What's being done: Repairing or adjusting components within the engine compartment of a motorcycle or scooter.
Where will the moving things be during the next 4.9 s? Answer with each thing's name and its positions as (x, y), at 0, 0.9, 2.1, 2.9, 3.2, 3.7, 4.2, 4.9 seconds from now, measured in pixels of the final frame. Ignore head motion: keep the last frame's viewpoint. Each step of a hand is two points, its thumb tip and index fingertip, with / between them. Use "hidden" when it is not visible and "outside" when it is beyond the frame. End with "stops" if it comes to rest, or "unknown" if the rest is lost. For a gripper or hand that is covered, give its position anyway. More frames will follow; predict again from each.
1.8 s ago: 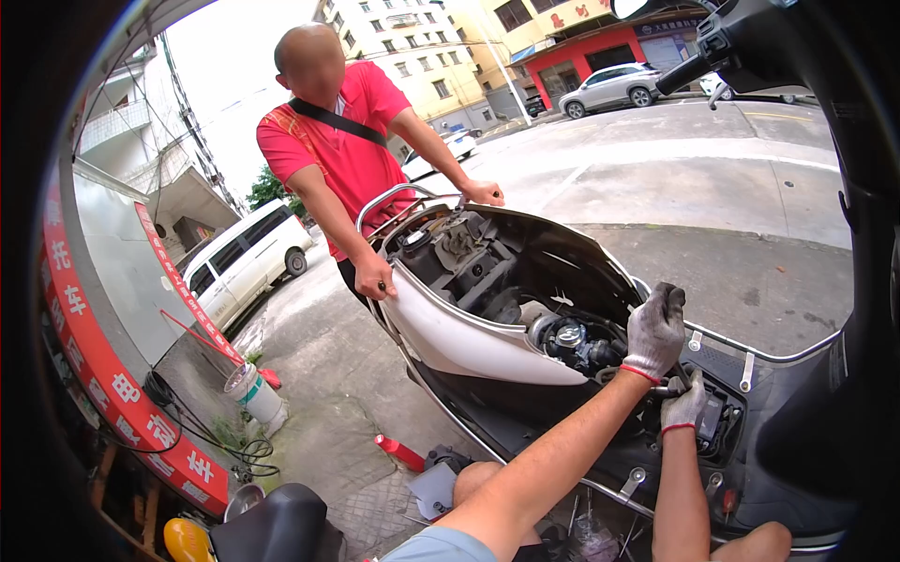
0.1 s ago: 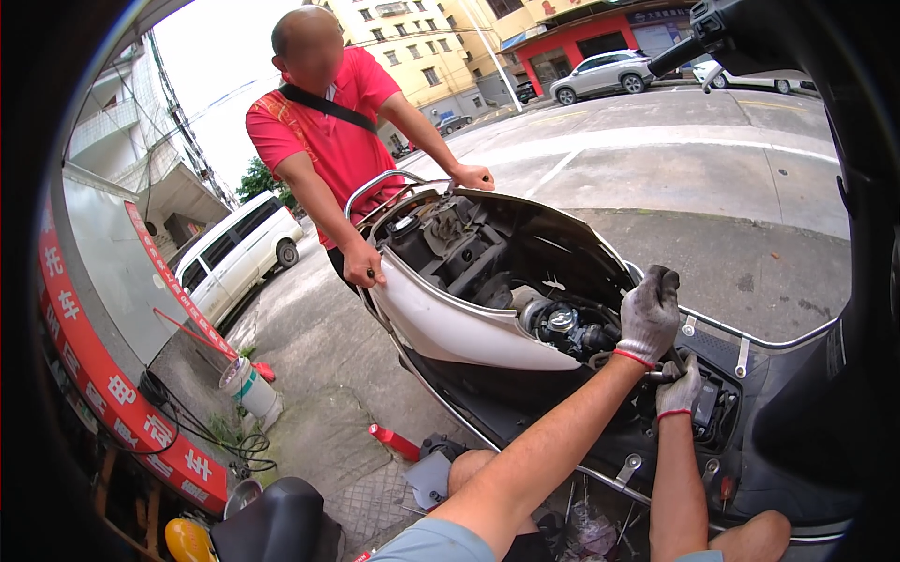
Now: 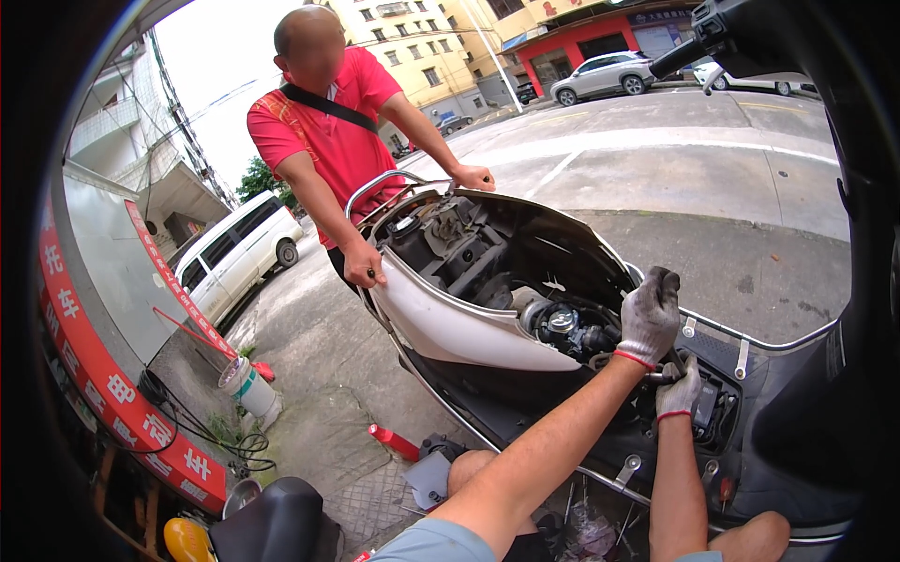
L-shaped metal socket wrench: (672, 357) (661, 343) (665, 341) (667, 340) (664, 340) (672, 357) stops
right hand: (693, 353)/(682, 354) (688, 349)/(676, 348) (694, 349)/(679, 351) (694, 350)/(680, 351) (694, 350)/(679, 351) (711, 359)/(698, 360) (702, 358)/(691, 358) (702, 355)/(690, 355)

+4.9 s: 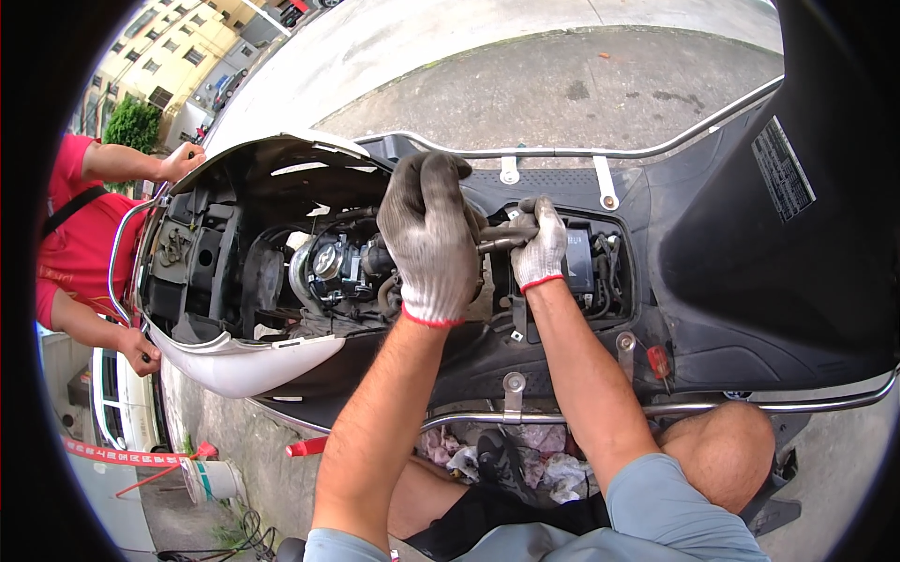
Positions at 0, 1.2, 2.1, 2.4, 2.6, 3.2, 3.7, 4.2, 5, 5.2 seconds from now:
L-shaped metal socket wrench: (491, 233) (497, 166) (500, 165) (500, 164) (500, 163) (493, 182) (451, 201) (446, 188) (477, 153) (481, 152)
left hand: (438, 150)/(459, 169) (454, 59)/(462, 74) (459, 57)/(466, 71) (458, 56)/(466, 73) (454, 56)/(462, 73) (447, 72)/(464, 89) (376, 98)/(401, 116) (353, 86)/(384, 95) (434, 39)/(449, 55) (448, 39)/(461, 55)
right hand: (544, 199)/(527, 206) (543, 199)/(534, 216) (545, 200)/(536, 216) (547, 200)/(537, 216) (546, 200)/(536, 216) (555, 203)/(533, 207) (527, 191)/(510, 197) (523, 180)/(503, 189) (524, 186)/(511, 202) (525, 189)/(511, 203)

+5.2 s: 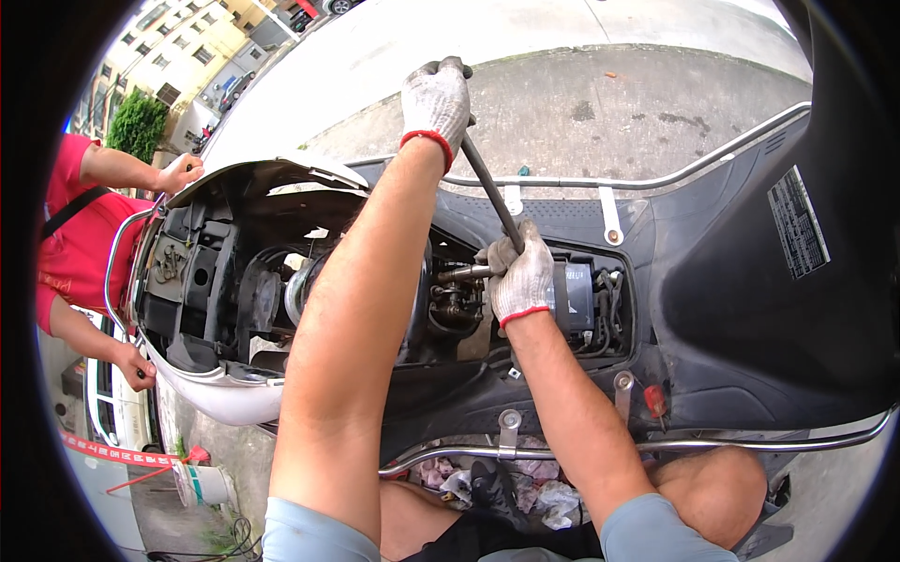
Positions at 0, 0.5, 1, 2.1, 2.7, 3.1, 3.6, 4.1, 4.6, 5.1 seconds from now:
L-shaped metal socket wrench: (487, 183) (450, 247) (461, 285) (457, 248) (462, 235) (460, 245) (484, 294) (484, 285) (503, 242) (502, 238)
left hand: (456, 61)/(469, 78) (367, 139)/(402, 157) (354, 250)/(391, 256) (371, 159)/(388, 164) (372, 141)/(388, 149) (383, 165)/(403, 175) (422, 211)/(442, 222) (423, 186)/(443, 201) (450, 114)/(458, 130) (456, 105)/(462, 122)
right hand: (529, 221)/(514, 235) (534, 219)/(513, 228) (526, 212)/(508, 220) (522, 210)/(505, 218) (529, 206)/(509, 212) (529, 211)/(511, 218) (558, 260)/(539, 266) (551, 267)/(533, 272) stops

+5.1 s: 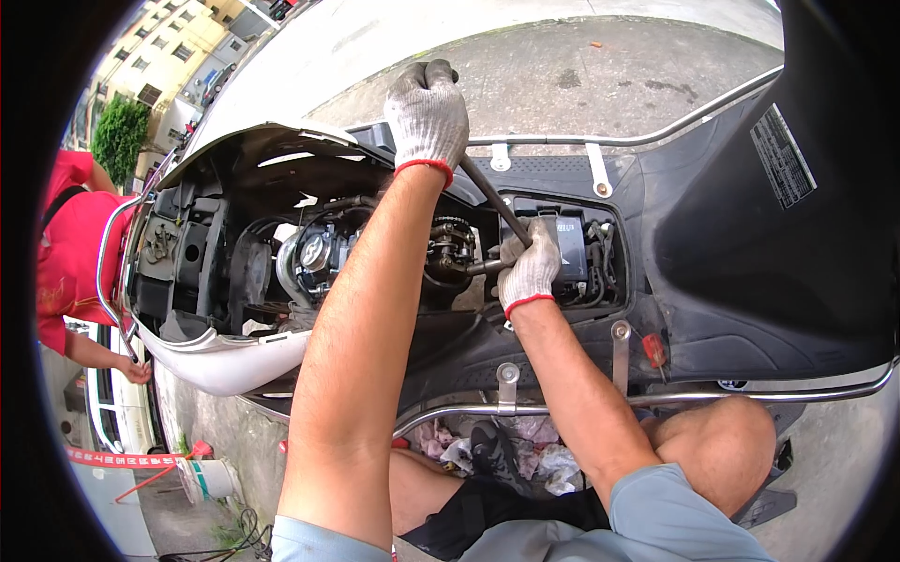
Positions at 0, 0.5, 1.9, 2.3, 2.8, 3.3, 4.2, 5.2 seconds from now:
L-shaped metal socket wrench: (488, 191) (489, 191) (490, 189) (446, 223) (346, 495) (328, 516) hidden hidden
left hand: (438, 62)/(445, 79) (442, 63)/(447, 78) (446, 62)/(451, 76) (340, 175)/(352, 165) (368, 515)/(349, 496) (355, 532)/(366, 528) (433, 436)/(444, 428) (398, 357)/(410, 348)
right hand: (538, 218)/(521, 224) (537, 219)/(520, 224) (540, 221)/(527, 232) (558, 183)/(533, 196) (267, 441)/(288, 424) (280, 512)/(264, 499) (592, 288)/(600, 270) (606, 319)/(613, 307)

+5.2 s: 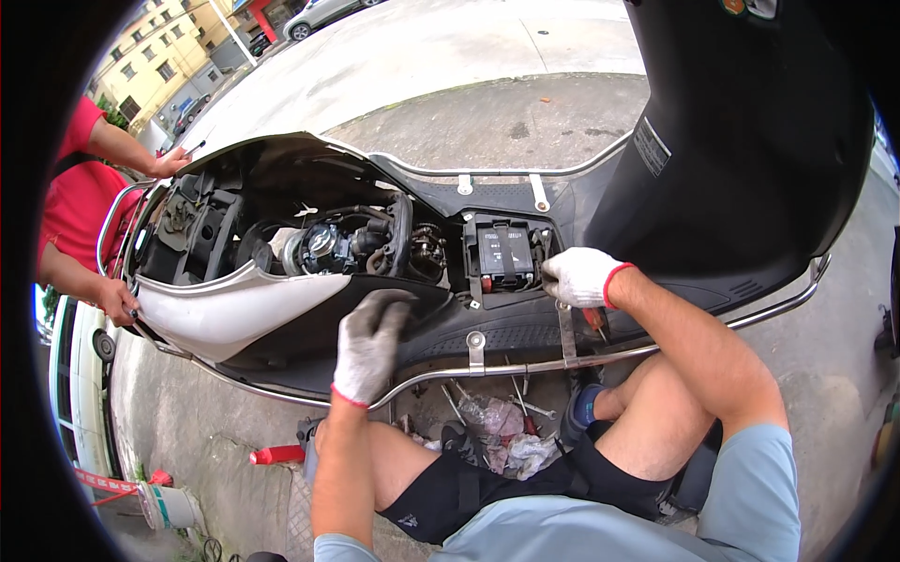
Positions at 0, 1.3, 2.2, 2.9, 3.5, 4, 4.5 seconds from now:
L-shaped metal socket wrench: hidden hidden (430, 479) (360, 483) (263, 476) (398, 315) (443, 260)
left hand: (397, 304)/(405, 300) (423, 327)/(429, 319) (435, 493)/(432, 494) (402, 501)/(406, 503) (279, 485)/(287, 492) (386, 339)/(377, 327) (403, 267)/(403, 251)
right hand: (550, 287)/(555, 283) (456, 267)/(463, 261) (502, 255)/(500, 253) (497, 257)/(498, 255) (345, 392)/(332, 355) (431, 317)/(438, 296) (477, 263)/(475, 255)

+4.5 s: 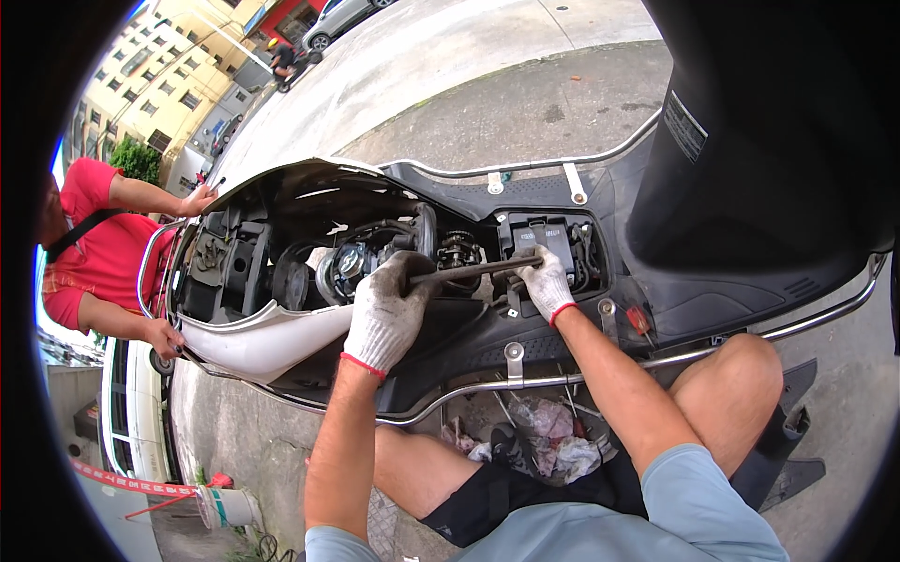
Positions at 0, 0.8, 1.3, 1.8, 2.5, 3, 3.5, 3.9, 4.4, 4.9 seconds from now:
L-shaped metal socket wrench: (475, 270) (488, 276) (484, 218) (496, 209) (494, 208) (496, 207) (494, 207) (491, 204) (405, 368) (507, 405)
left hand: (427, 287)/(425, 269) (425, 250)/(440, 254) (427, 137)/(438, 144) (445, 123)/(461, 137) (443, 121)/(458, 135) (448, 118)/(458, 132) (448, 119)/(459, 133) (450, 123)/(459, 137) (337, 409)/(339, 395) (356, 448)/(357, 438)
right hand: (515, 266)/(513, 257) (502, 259)/(502, 253) (500, 258)/(501, 257) (503, 255)/(505, 255) (501, 256)/(503, 255) (502, 256)/(505, 255) (501, 257)/(503, 256) (504, 254)/(506, 254) (465, 327)/(476, 323) (547, 414)/(549, 421)

